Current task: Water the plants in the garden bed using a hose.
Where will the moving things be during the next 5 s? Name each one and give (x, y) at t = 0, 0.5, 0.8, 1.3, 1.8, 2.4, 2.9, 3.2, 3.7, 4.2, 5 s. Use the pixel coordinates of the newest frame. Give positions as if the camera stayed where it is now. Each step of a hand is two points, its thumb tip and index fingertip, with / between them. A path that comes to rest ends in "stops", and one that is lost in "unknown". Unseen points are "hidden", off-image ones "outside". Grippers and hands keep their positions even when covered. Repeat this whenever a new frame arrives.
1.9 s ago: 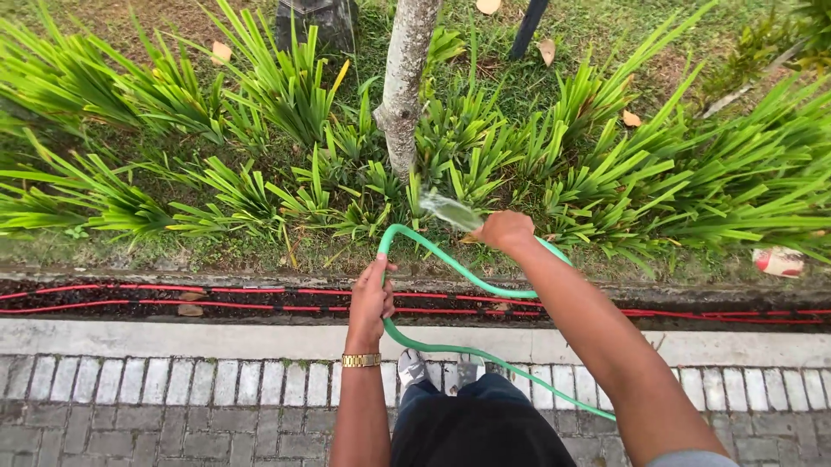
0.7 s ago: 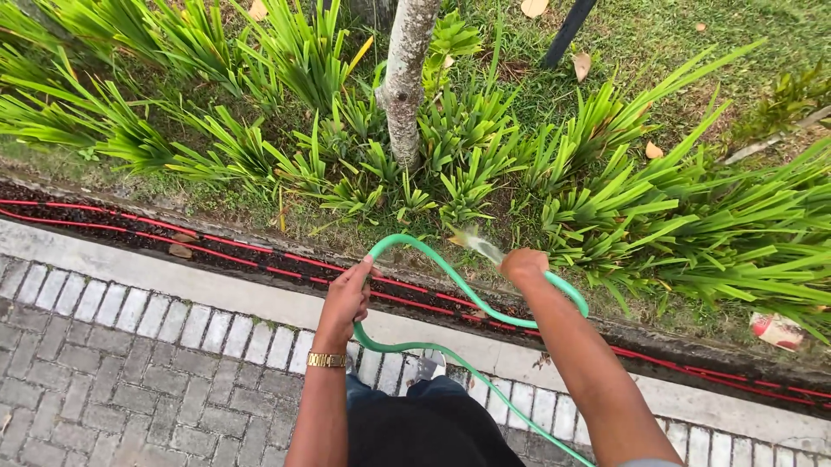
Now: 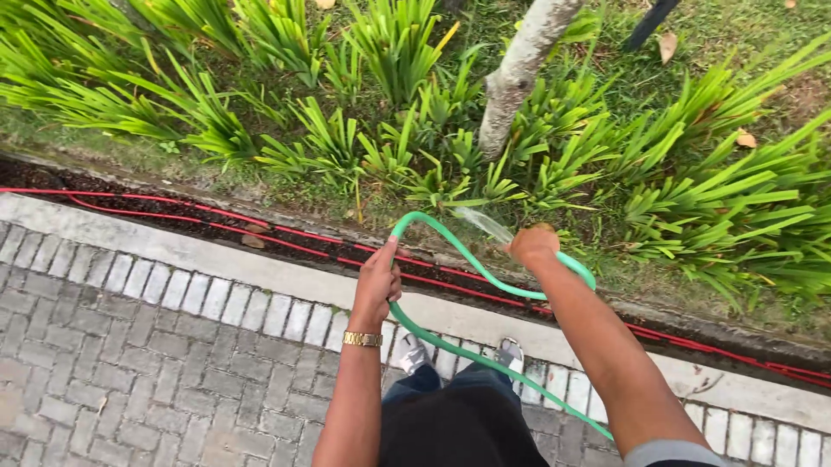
green garden hose: (452, 240) (396, 232) (358, 224) (289, 205) (219, 151) (233, 171) (248, 160) (239, 169) (253, 164) (263, 161) (310, 160)
left hand: (391, 238)/(405, 255) (329, 233)/(344, 248) (283, 228)/(300, 241) (203, 206)/(224, 218) (96, 156)/(128, 166) (148, 174)/(166, 187) (159, 165)/(177, 178) (158, 159)/(179, 173) (170, 161)/(191, 175) (185, 154)/(204, 170) (229, 146)/(246, 165)
right hand: (503, 248)/(524, 243) (444, 227)/(465, 226) (409, 215)/(430, 210) (347, 197)/(368, 192) (300, 162)/(323, 156) (306, 133)/(330, 136) (306, 136)/(335, 139) (312, 141)/(340, 145) (316, 138)/(342, 146) (334, 128)/(361, 138) (382, 142)/(409, 152)

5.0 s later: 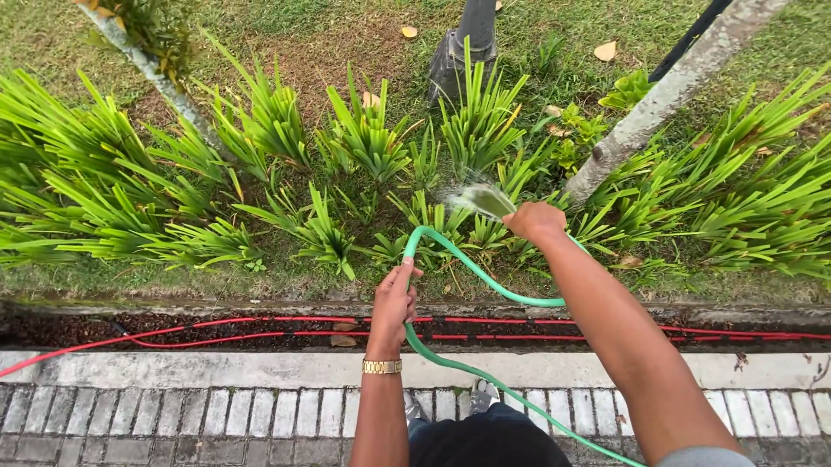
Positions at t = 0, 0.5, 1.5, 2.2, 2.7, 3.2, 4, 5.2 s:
green garden hose: (457, 253) (495, 251) (560, 257) (558, 255) (565, 277) (580, 294) (543, 280) (482, 271)
left hand: (406, 261)/(421, 275) (450, 256)/(462, 271) (529, 250)/(533, 269) (524, 252)/(529, 271) (533, 268)/(534, 288) (539, 279)/(540, 299) (492, 274)/(496, 294) (419, 285)/(432, 298)
right hand: (505, 218)/(527, 222) (543, 211)/(562, 216) (614, 229)/(628, 236) (597, 238)/(617, 244) (604, 265)/(626, 270) (630, 289)/(649, 295) (595, 267)/(614, 272) (523, 233)/(542, 229)

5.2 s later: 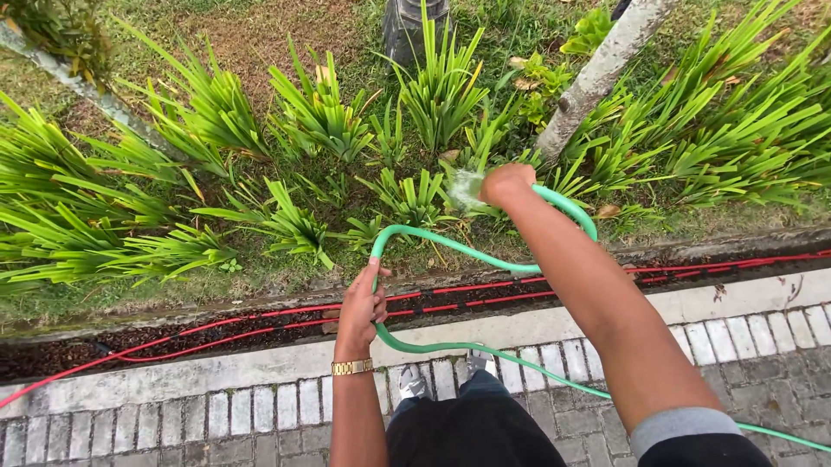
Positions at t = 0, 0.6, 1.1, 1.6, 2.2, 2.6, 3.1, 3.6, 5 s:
green garden hose: (439, 240) (425, 257) (422, 250) (419, 259) (386, 264) (337, 292) (289, 294) (246, 274) (15, 251)
left hand: (372, 263)/(388, 274) (358, 279)/(374, 291) (358, 276)/(375, 287) (361, 297)/(381, 308) (327, 315)/(350, 322) (277, 331)/(299, 337) (218, 337)/(247, 338) (162, 317)/(191, 316) outside
right hand: (479, 197)/(499, 190) (471, 219)/(490, 217) (454, 211)/(477, 205) (440, 210)/(459, 199) (407, 225)/(426, 214) (367, 239)/(388, 230) (320, 245)/(341, 236) (304, 242)/(326, 231) (139, 240)/(167, 232)

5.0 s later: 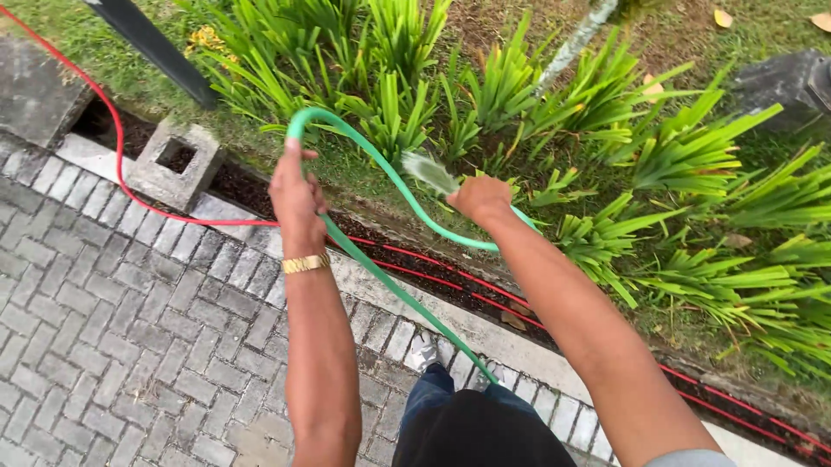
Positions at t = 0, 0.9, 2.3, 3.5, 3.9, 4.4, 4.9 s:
green garden hose: (380, 161) (436, 251) (517, 268) (567, 245) (611, 263) (612, 269) (621, 235)
left hand: (290, 147)/(313, 160) (383, 252)/(397, 266) (470, 258)/(475, 276) (516, 207)/(516, 230) (561, 226)/(556, 250) (564, 223)/(560, 247) (543, 205)/(542, 228)
right hand: (451, 197)/(471, 200) (478, 250)/(498, 250) (588, 258)/(603, 266) (695, 276)/(710, 296) (722, 295)/(735, 313) (710, 285)/(725, 307) (721, 243)/(746, 252)

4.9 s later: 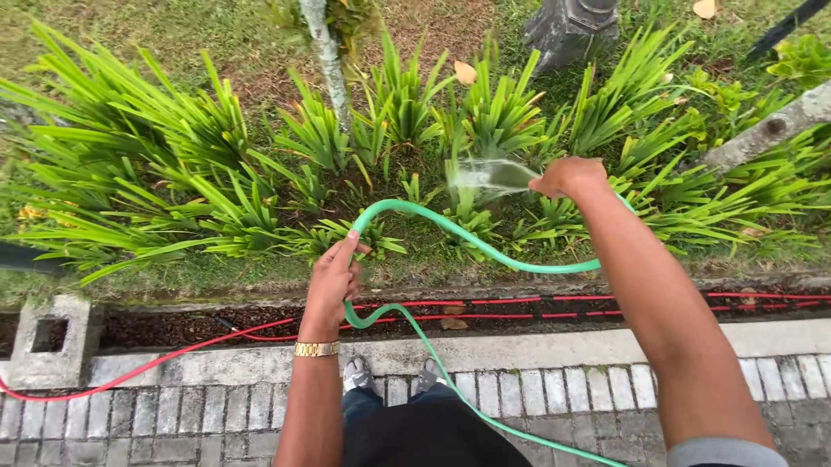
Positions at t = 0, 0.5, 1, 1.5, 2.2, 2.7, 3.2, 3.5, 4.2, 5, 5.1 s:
green garden hose: (444, 222) (405, 223) (355, 227) (319, 230) (319, 240) (298, 248) (289, 246) (284, 253) (308, 242) (360, 255) (365, 256)
left hand: (351, 237)/(366, 254) (309, 247)/(328, 260) (253, 257)/(276, 268) (217, 261)/(241, 271) (219, 270)/(245, 279) (198, 281)/(224, 288) (193, 289)/(221, 296) (192, 291)/(219, 297) (211, 282)/(235, 290) (259, 280)/(282, 290) (266, 281)/(289, 292)
right hand: (530, 186)/(556, 182) (502, 180)/(533, 184) (433, 181)/(459, 173) (395, 194)/(424, 189) (385, 211)/(413, 202) (360, 218)/(386, 210) (334, 211)/(360, 202) (328, 208)/(356, 199) (362, 196)/(389, 191) (443, 220)/(469, 218) (443, 221)/(468, 218)

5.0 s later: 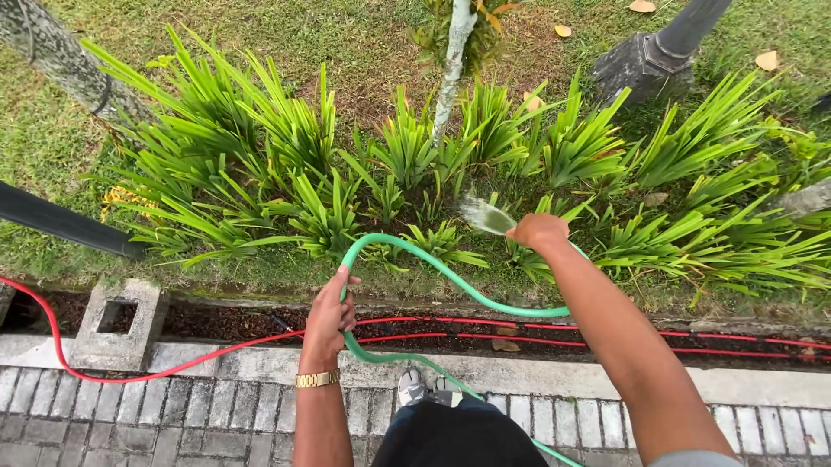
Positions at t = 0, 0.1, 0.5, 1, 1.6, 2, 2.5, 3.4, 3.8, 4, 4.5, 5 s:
green garden hose: (428, 257) (434, 258) (441, 258) (451, 253) (401, 266) (338, 286) (270, 289) (213, 217) (113, 170) (54, 154) (149, 228) (116, 249)
left hand: (340, 269)/(359, 282) (348, 272)/(365, 284) (355, 272)/(372, 286) (370, 265)/(386, 280) (315, 304)/(334, 312) (241, 317)/(264, 325) (181, 310)/(213, 312) (91, 235)/(122, 242) outside outside (44, 237)/(70, 252) (21, 278)/(50, 286)
right hand: (507, 231)/(531, 232) (506, 232)/(530, 232) (517, 236)/(538, 233) (524, 232)/(547, 229) (446, 236)/(471, 238) (380, 262)/(402, 263) (321, 249)/(346, 245) (290, 225)/(314, 218) (272, 212)/(296, 205) (249, 207)/(274, 204) (202, 201)/(233, 200) (170, 211)/(199, 206)

